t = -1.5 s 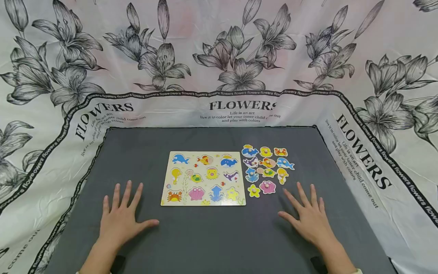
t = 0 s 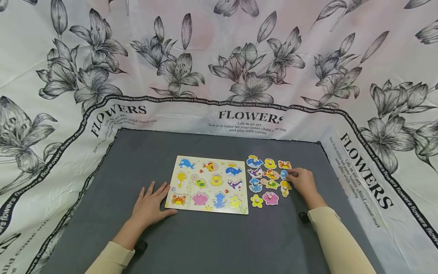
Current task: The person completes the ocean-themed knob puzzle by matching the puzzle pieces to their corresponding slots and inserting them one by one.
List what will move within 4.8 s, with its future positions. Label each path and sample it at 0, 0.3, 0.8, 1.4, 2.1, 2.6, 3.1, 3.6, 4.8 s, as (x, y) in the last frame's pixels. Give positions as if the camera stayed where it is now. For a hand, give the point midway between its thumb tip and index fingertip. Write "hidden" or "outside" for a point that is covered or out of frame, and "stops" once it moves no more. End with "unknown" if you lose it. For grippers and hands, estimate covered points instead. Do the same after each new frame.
light blue dolphin puzzle piece: (285, 174) (285, 174) (285, 175) (287, 174) (285, 169) (282, 168) (277, 166) (271, 164) (259, 160)
right hand: (289, 173) (289, 172) (289, 173) (293, 172) (290, 169) (287, 168) (282, 165) (277, 164) (264, 160)

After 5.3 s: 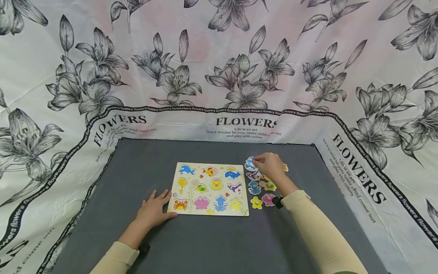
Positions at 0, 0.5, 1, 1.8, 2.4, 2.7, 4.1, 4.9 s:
light blue dolphin puzzle piece: (250, 161) (246, 160) (240, 160) (232, 157) (224, 156) (220, 156) (199, 157) (188, 162)
right hand: (256, 160) (251, 159) (245, 159) (237, 155) (229, 155) (225, 155) (204, 155) (193, 161)

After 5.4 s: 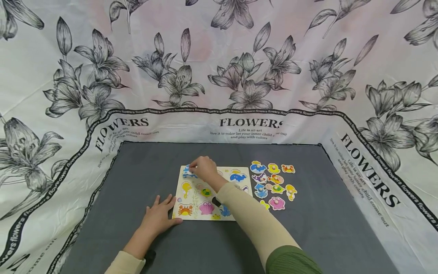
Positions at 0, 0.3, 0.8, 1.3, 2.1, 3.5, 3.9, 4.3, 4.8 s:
right hand: (193, 168) (193, 169) (192, 171) (192, 171) (196, 163) (226, 156) (238, 156) (246, 158) (261, 157)

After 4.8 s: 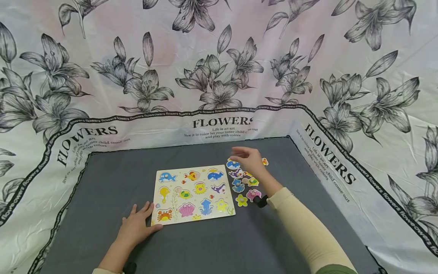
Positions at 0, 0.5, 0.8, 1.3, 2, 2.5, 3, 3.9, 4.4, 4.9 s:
orange and yellow fish puzzle piece: hidden (252, 173) (252, 173) (252, 173) (249, 173) (249, 172) (249, 170) (237, 166) (230, 164) (223, 163)
right hand: (234, 153) (244, 154) (249, 156) (255, 163) (253, 171) (253, 171) (253, 169) (241, 164) (234, 163) (226, 161)

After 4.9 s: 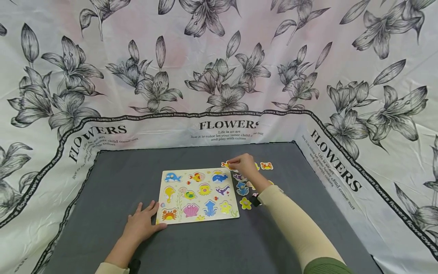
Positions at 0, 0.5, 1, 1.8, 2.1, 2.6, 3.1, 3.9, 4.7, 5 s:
orange and yellow fish puzzle piece: (228, 165) (219, 165) (212, 166) (204, 168) (202, 169) (197, 174) stops
right hand: (231, 163) (222, 164) (215, 164) (207, 167) (205, 168) (201, 171) (200, 172) (199, 176) (206, 160) (211, 157)

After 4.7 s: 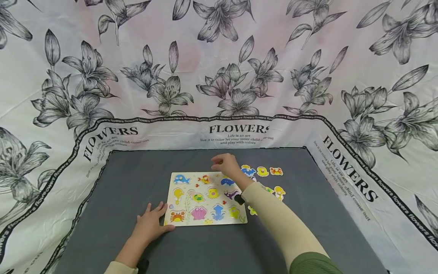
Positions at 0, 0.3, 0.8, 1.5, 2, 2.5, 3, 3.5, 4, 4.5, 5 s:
blue whale puzzle piece with yellow spout: (248, 171) (248, 171) (248, 171) (248, 171) (248, 171) (247, 171) (246, 171) (244, 169) (240, 167) (233, 169) (229, 174)
right hand: (215, 163) (220, 161) (232, 159) (243, 161) (247, 163) (249, 166) (249, 169) (248, 168) (244, 166) (237, 168) (234, 173)

